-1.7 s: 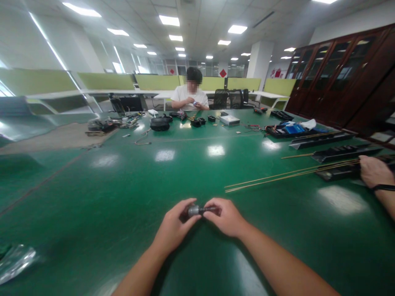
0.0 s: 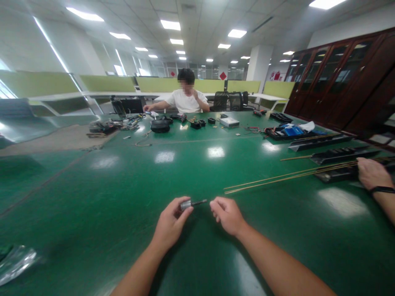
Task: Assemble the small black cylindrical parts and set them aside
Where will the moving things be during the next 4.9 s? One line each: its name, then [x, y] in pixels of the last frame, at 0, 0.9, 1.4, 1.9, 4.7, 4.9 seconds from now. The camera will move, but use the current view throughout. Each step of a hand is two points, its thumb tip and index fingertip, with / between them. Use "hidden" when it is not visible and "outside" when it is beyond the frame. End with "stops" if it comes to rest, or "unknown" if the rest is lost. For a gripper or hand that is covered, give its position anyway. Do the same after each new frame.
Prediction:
black and silver cylindrical part: [188, 205] [140, 213] hidden hidden hidden hidden
left hand: [191, 208]/[190, 201] [143, 215]/[131, 203] unknown
right hand: [210, 203]/[213, 214] [212, 198]/[214, 214] [211, 200]/[213, 215] [206, 208]/[210, 214] [202, 220]/[206, 220] [204, 217]/[206, 213]

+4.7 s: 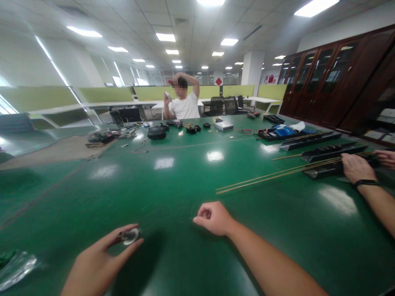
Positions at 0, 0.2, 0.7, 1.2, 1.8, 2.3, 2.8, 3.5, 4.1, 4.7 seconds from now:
black and silver cylindrical part: hidden [175, 210] [188, 208] [188, 210] [189, 212] stops
right hand: [195, 220]/[199, 220] [196, 218]/[198, 214] [201, 218]/[197, 203] [202, 218]/[198, 202] [202, 220]/[198, 206] [200, 218]/[198, 212] [201, 216]/[197, 211] [200, 218]/[197, 208] [198, 217]/[197, 214] [199, 217]/[198, 215]

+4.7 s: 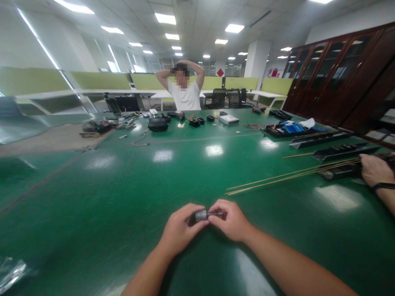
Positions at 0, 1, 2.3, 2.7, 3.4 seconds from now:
black and silver cylindrical part: [202, 215] [199, 213] [198, 212] [197, 212] [183, 198]
left hand: [206, 221]/[205, 211] [204, 219]/[202, 207] [203, 217]/[198, 208] [203, 216]/[198, 208] [188, 200]/[180, 199]
right hand: [210, 218]/[209, 217] [210, 215]/[211, 214] [210, 212]/[212, 211] [211, 210]/[213, 211] [221, 193]/[219, 210]

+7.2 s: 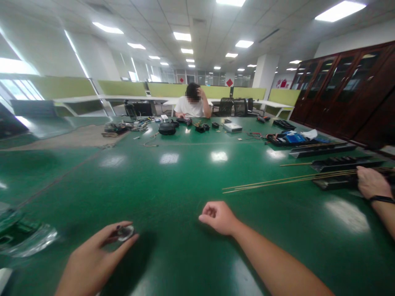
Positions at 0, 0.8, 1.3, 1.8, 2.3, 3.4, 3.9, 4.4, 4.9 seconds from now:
right hand: [200, 219]/[204, 219] [203, 216]/[202, 202] [204, 217]/[201, 204] [204, 215]/[200, 209] [202, 215]/[199, 211] [203, 215]/[202, 211] [203, 215]/[202, 211] [203, 213]/[204, 210] [205, 209]/[206, 209]

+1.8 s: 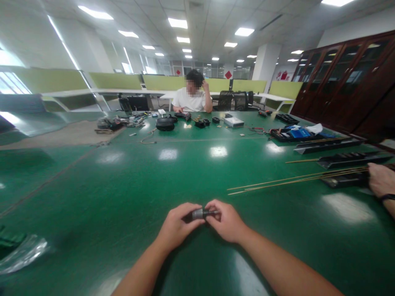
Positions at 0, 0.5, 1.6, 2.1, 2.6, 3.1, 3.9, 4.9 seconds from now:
left hand: [202, 221]/[202, 210] [203, 222]/[203, 211] [203, 221]/[202, 209] [203, 220]/[202, 210] [202, 219]/[201, 208] [200, 217]/[199, 207] [200, 216]/[198, 207] [198, 214]/[197, 205]
right hand: [209, 219]/[205, 212] [207, 219]/[204, 214] [208, 219]/[207, 214] [208, 218]/[207, 214] [208, 216]/[209, 213] [210, 212]/[211, 212] stops

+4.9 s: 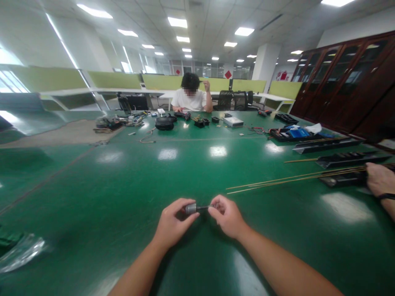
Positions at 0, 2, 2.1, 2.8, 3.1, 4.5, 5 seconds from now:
right hand: [210, 208]/[211, 209] [215, 196]/[214, 211] [215, 197]/[214, 211] [209, 204]/[211, 211] [203, 218]/[207, 216] [202, 228]/[200, 214] [202, 229]/[200, 215]

